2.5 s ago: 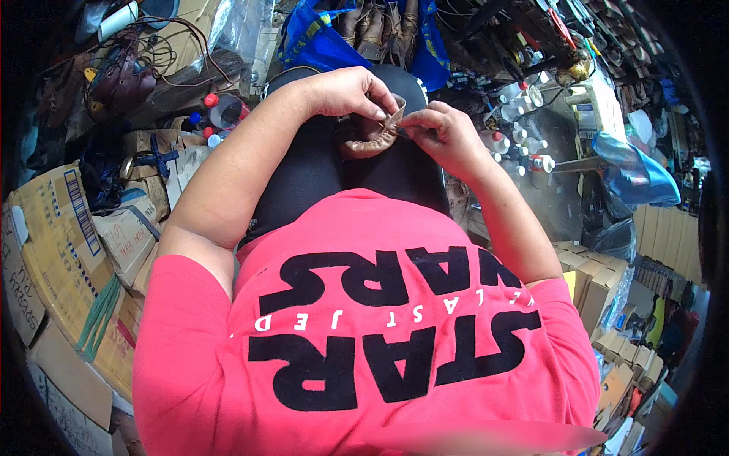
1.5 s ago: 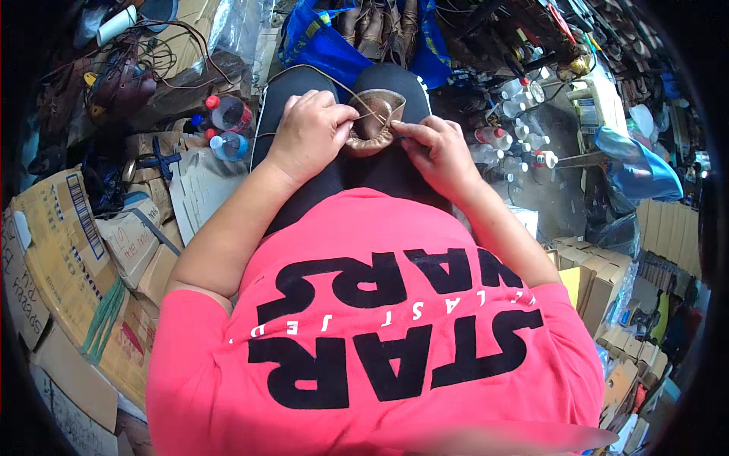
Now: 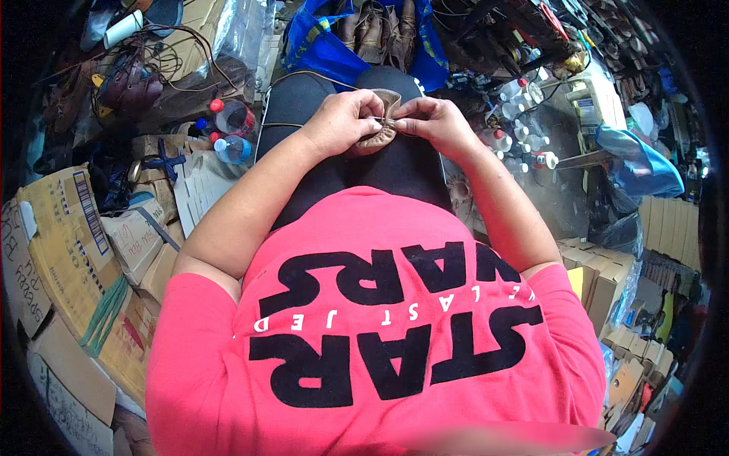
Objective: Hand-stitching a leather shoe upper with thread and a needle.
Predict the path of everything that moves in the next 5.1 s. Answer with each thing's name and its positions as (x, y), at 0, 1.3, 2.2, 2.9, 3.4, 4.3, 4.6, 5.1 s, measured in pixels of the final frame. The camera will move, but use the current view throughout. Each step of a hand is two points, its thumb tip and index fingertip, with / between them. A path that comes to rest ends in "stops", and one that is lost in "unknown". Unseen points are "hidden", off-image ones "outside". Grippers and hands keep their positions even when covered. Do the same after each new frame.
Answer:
tan stitching thread: (321, 76) (334, 79) (344, 112) (340, 117) (410, 124) (382, 117) (370, 121) (370, 118)
left hand: (375, 124)/(377, 119) (356, 128)/(357, 124) (88, 127)/(84, 127) (236, 117)/(238, 115) (381, 118)/(378, 110) (373, 122)/(389, 115) (342, 130)/(347, 109) (316, 55)/(324, 88)
right hand: (398, 126)/(395, 119) (409, 128)/(406, 123) (566, 162)/(568, 151) (470, 121)/(463, 120) (410, 112)/(405, 106) (406, 121)/(393, 117) (415, 121)/(409, 116) (462, 76)/(457, 104)

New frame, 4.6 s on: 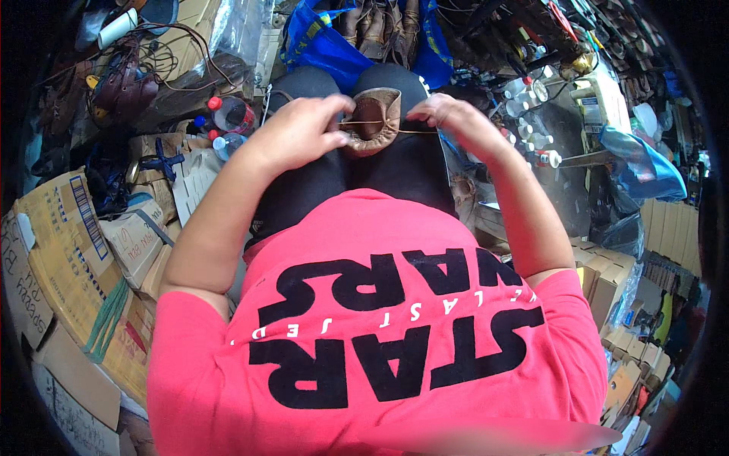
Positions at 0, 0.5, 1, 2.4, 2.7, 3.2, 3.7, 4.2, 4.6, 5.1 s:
tan stitching thread: (370, 122) (371, 120) (348, 113) (277, 92) (276, 92) (419, 135) (376, 115) (357, 98) (353, 98) (299, 77)
left hand: (342, 130)/(346, 108) (313, 54)/(323, 89) (272, 82)/(275, 55) (389, 114)/(400, 112) (387, 116)/(399, 114) (391, 116)/(402, 113) (371, 107)/(386, 101) (352, 120)/(363, 112) (354, 121)/(367, 113) (372, 119)/(379, 114)
right hand: (417, 121)/(411, 115) (466, 74)/(461, 104) (464, 112)/(465, 101) (421, 130)/(411, 120) (420, 137)/(413, 126) (419, 122)/(410, 119) (413, 125)/(403, 118) (419, 135)/(401, 123) (427, 125)/(403, 118) (416, 125)/(398, 117)

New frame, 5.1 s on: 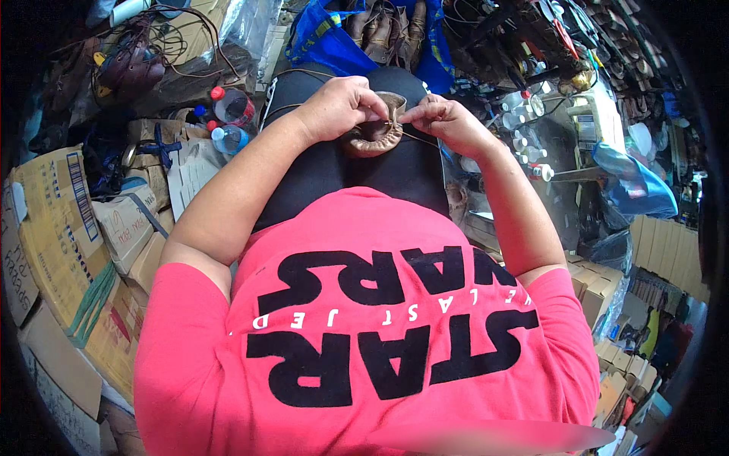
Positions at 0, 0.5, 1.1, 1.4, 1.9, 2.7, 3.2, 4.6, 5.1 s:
tan stitching thread: (308, 72) (322, 70) (408, 121) (418, 113) (390, 119) (362, 112) (380, 119) (352, 122) (354, 124)
thin metal needle: hidden hidden (410, 117) (437, 95) hidden hidden hidden hidden hidden
left hand: (375, 119)/(383, 115) (379, 122)/(380, 114) (372, 119)/(372, 115) (384, 122)/(384, 118) (354, 128)/(362, 122) (220, 119)/(219, 111) (334, 139)/(342, 112) (393, 112)/(393, 112) (390, 114)/(397, 116)
right hand: (417, 129)/(401, 120) (404, 126)/(398, 116) (421, 132)/(427, 125) (446, 98)/(450, 94) (419, 123)/(407, 115) (499, 128)/(491, 116) (429, 134)/(426, 127) (414, 118)/(411, 110) (405, 130)/(407, 122)

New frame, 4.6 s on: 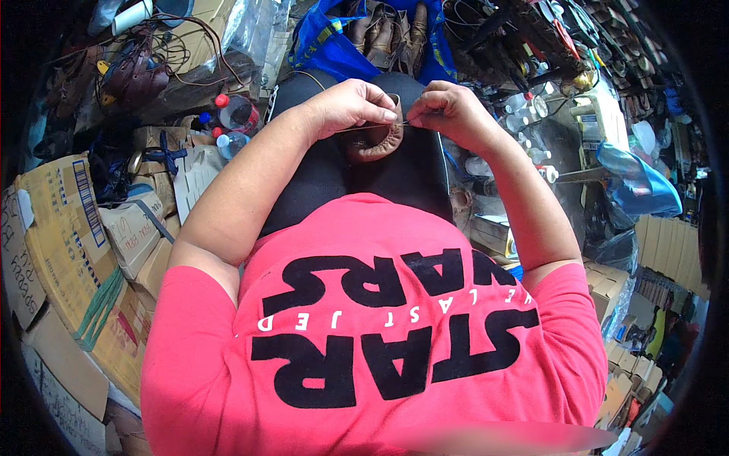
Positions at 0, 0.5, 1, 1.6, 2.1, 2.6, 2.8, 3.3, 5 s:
tan stitching thread: (355, 129) (357, 131) (356, 133) (346, 138) (363, 113) (365, 121) (355, 119) (287, 125) (362, 129)
thin metal needle: (404, 122) (402, 129) (398, 133) hidden hidden hidden hidden hidden (404, 139)
left hand: (395, 118)/(396, 118) (392, 121)/(399, 122) (385, 129)/(403, 126) (383, 133)/(399, 129) (315, 84)/(320, 84) (278, 71)/(287, 95) (237, 113)/(241, 83) (367, 166)/(370, 146) (390, 129)/(403, 129)
right hand: (417, 124)/(414, 116) (408, 136)/(410, 128) (414, 141)/(405, 133) (408, 132)/(403, 128) (430, 104)/(423, 105) (468, 97)/(463, 121) (477, 137)/(479, 112) (403, 135)/(412, 129) (413, 150)/(409, 138)

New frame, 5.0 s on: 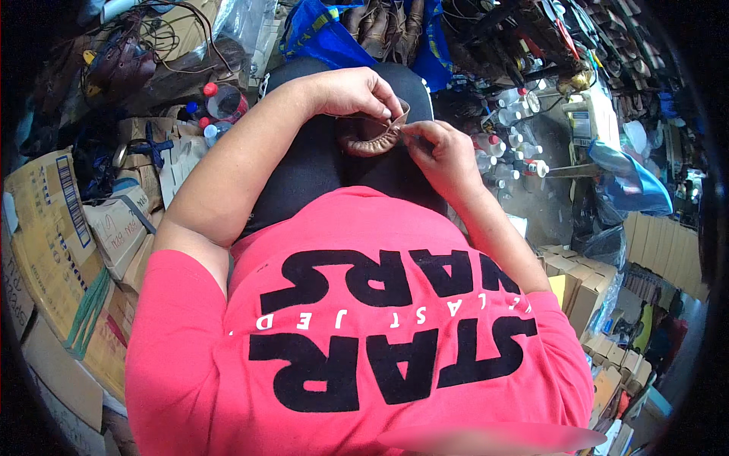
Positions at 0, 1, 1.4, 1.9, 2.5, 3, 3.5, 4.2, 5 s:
brown leather shoe upper: (374, 130) (369, 125) (371, 122) (371, 120) (373, 120) (377, 122) (378, 119) (385, 116) (388, 112)
tan stitching thread: (355, 117) (342, 114) (371, 117) (376, 119) (367, 106) (382, 108) (289, 90) (405, 127) (377, 116)
thin metal needle: (399, 129) (396, 126) (395, 125) (392, 124) (391, 122) (390, 121) (386, 114) hidden hidden
thin metal needle: hidden hidden hidden (375, 116) (380, 120) hidden hidden (417, 118) hidden
left hand: (385, 118)/(397, 119) (382, 116)/(385, 110) (371, 106)/(380, 99) (346, 117)/(360, 109) (356, 120)/(368, 118) (364, 121)/(375, 119) (373, 116)/(375, 110) (367, 114)/(367, 111) (317, 116)/(323, 113)
right hand: (408, 140)/(404, 128) (412, 132)/(407, 121) (413, 137)/(403, 125) (414, 139)/(398, 124) (413, 132)/(396, 121) (410, 131)/(395, 121) (397, 124)/(393, 111) (425, 137)/(427, 132) (444, 127)/(442, 125)

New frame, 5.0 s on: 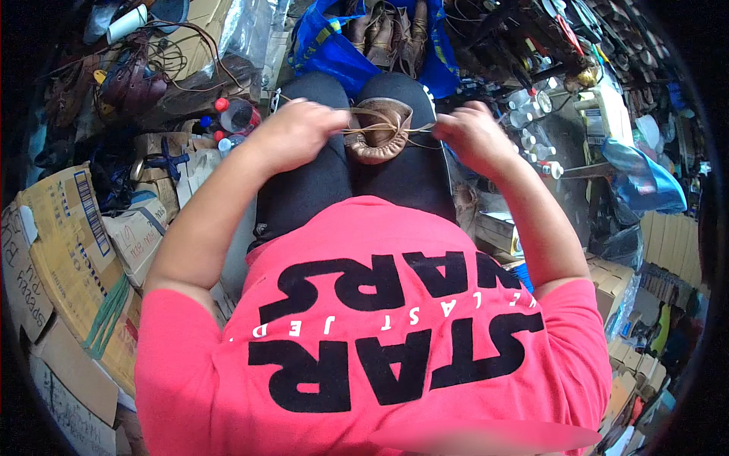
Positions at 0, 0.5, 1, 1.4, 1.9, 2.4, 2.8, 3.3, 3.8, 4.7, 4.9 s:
tan stitching thread: (385, 128) (414, 131) (376, 124) (379, 126) (416, 127) (364, 128) (293, 95) (403, 130) (375, 114) (314, 110) (319, 105)
left hand: (325, 130)/(331, 127) (354, 130)/(362, 147) (219, 108)/(219, 79) (310, 119)/(293, 131) (366, 121)/(375, 99) (394, 122)/(395, 122) (388, 130)/(403, 126) (379, 113)/(381, 97) (318, 60)/(352, 79) (364, 157)/(368, 144) (368, 152)/(369, 138)
right hand: (452, 137)/(450, 134) (473, 109)/(454, 112) (530, 156)/(527, 131) (438, 135)/(446, 148) (428, 117)/(422, 111) (413, 128)/(409, 121) (426, 140)/(411, 136) (413, 118)/(413, 116) (477, 77)/(460, 92) (398, 127)/(411, 121) (403, 125)/(415, 130)

